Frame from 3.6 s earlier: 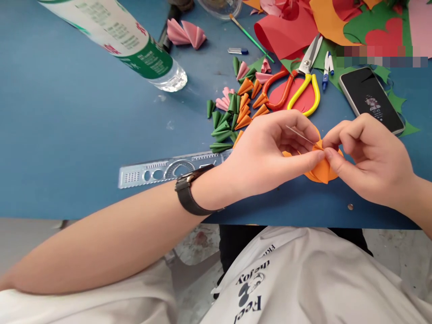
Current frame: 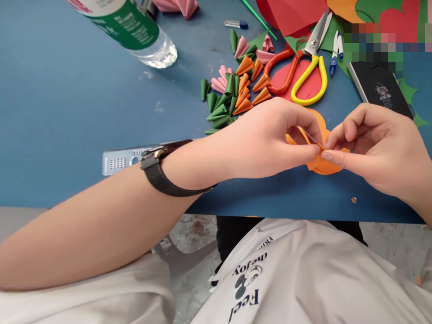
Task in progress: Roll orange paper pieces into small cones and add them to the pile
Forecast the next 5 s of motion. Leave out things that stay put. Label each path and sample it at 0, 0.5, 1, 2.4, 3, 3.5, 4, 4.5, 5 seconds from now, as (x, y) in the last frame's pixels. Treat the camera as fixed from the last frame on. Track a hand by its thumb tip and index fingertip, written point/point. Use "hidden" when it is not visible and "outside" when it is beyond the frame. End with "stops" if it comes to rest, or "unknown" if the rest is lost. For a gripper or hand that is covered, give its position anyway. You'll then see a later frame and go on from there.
orange paper piece: (312, 148) (313, 147) (312, 147) (313, 120) (317, 123) (324, 124) (317, 129) (312, 105) (319, 116)
thin metal needle: (311, 138) (307, 136) hidden hidden hidden hidden hidden hidden (340, 94)
left hand: (316, 151)/(320, 157) (323, 150)/(317, 156) (323, 154)/(320, 158) (317, 134)/(318, 110) (321, 139)/(305, 129) (343, 141)/(309, 119) (328, 137)/(315, 124) (328, 120)/(318, 104) (318, 123)/(315, 109)
right hand: (313, 165)/(352, 144) (315, 160)/(348, 149) (323, 156)/(358, 167) unknown

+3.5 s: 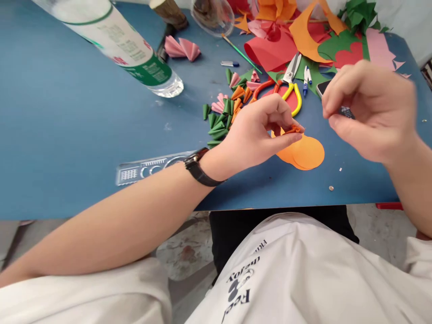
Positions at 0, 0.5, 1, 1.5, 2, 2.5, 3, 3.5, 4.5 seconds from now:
orange paper piece: (294, 130) (291, 134) (285, 117) (292, 125) (295, 131) (299, 129) (295, 126) (292, 123) (294, 130)
thin metal needle: hidden hidden hidden (305, 109) (300, 119) (301, 116) (304, 112) (316, 113) (308, 125)
left hand: (308, 140)/(284, 127) (300, 139)/(288, 130) (297, 127)/(288, 117) (292, 130)/(288, 120) (294, 135)/(293, 117) (303, 134)/(301, 121) (297, 134)/(292, 123) (296, 138)/(290, 125) (300, 144)/(299, 135)
right hand: (325, 125)/(331, 128) (298, 127)/(301, 126) (302, 141)/(296, 126) (307, 124)/(300, 129) (303, 130)/(301, 141) (293, 132)/(301, 137) (300, 129)/(304, 137) (305, 116)/(308, 111) (298, 133)/(306, 120)

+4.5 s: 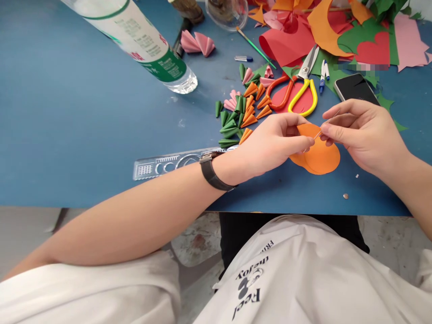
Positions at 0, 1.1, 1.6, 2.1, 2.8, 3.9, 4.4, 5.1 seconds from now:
thin metal needle: (327, 127) (331, 119) (335, 122) (347, 115) (342, 114) (340, 114) (346, 112) (335, 121)
left hand: (316, 146)/(315, 137) (321, 148)/(318, 144) (321, 152)/(320, 148) (327, 149)/(320, 143) (335, 146)/(321, 142) (323, 144)/(322, 143) (336, 147)/(321, 143) (315, 143)/(318, 147)
right hand: (315, 135)/(325, 121) (315, 147)/(326, 114) (314, 145)/(328, 122) (319, 140)/(345, 127) (319, 134)/(334, 115) (320, 133)/(330, 106) (322, 133)/(348, 120) (316, 134)/(340, 133)

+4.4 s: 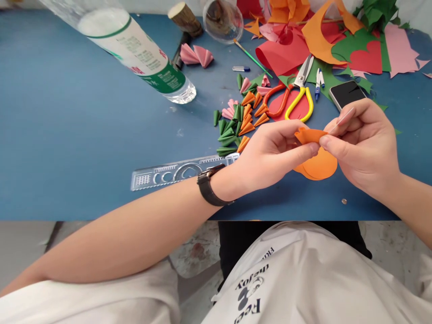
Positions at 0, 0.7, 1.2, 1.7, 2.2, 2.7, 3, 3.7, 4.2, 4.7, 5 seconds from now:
orange paper piece: (310, 136) (306, 137) (307, 140) (306, 148) (305, 147) (308, 151) (309, 148) (308, 150) (307, 151) (310, 148) (308, 144)
thin metal needle: (340, 121) (329, 129) (334, 136) (338, 143) (331, 146) hidden hidden hidden (327, 152) hidden hidden
left hand: (332, 154)/(317, 150) (312, 150)/(315, 154) (310, 150)/(315, 153) (305, 156)/(313, 161) (305, 154)/(312, 160) (310, 158)/(317, 165) (310, 154)/(317, 163) (308, 156)/(315, 164) (305, 156)/(313, 163) (307, 155)/(316, 159) (305, 150)/(312, 155)
right hand: (317, 140)/(342, 127) (312, 143)/(335, 140) (315, 145)/(318, 147) (314, 155)/(323, 160) (314, 153)/(315, 155) (312, 156)/(321, 162) (313, 154)/(318, 156) (310, 157)/(311, 156) (308, 159)/(309, 164) (302, 166)/(316, 158) (314, 151)/(313, 152)

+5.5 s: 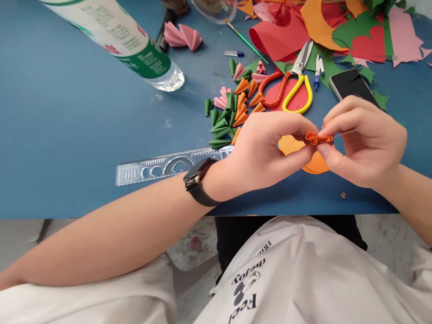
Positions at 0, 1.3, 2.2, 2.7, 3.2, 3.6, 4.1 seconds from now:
orange paper piece: (315, 139) (310, 130) (319, 136) (317, 130) (319, 128) stops
left hand: (312, 145)/(320, 148) (304, 140)/(316, 145) (315, 147)/(312, 144) (307, 139)/(310, 143) (309, 135)/(313, 139) (315, 137)/(316, 136) (315, 139)/(321, 137)
right hand: (318, 145)/(321, 144) (315, 139)/(312, 136) (311, 146)/(321, 148) (306, 149)/(316, 139) (312, 140)/(317, 134) (319, 134)/(335, 121) (319, 135)/(335, 123)

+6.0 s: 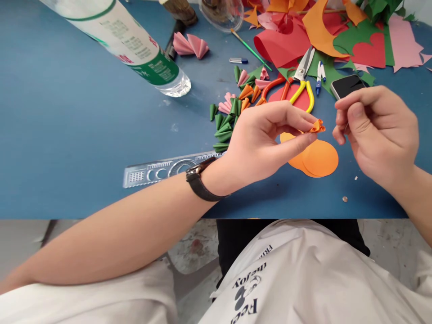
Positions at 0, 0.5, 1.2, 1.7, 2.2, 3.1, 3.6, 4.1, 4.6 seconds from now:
orange paper piece: (318, 127) (316, 128) (320, 133) (323, 129) (322, 135) (321, 135) (321, 133) (320, 132) (304, 115)
left hand: (318, 136)/(309, 138) (317, 140)/(309, 141) (312, 142)/(315, 143) (316, 141)/(322, 140) (326, 150)/(324, 135) (333, 152)/(322, 143) (327, 145)/(318, 143) (319, 144)/(315, 146) (319, 125)/(295, 124)
right hand: (345, 107)/(334, 109) (316, 133)/(320, 136) (319, 143)/(323, 143) (319, 140)/(325, 142) (318, 143)/(323, 143) (320, 141)/(316, 139) (321, 140)/(312, 140) (318, 140)/(318, 141) (311, 138)/(312, 134)

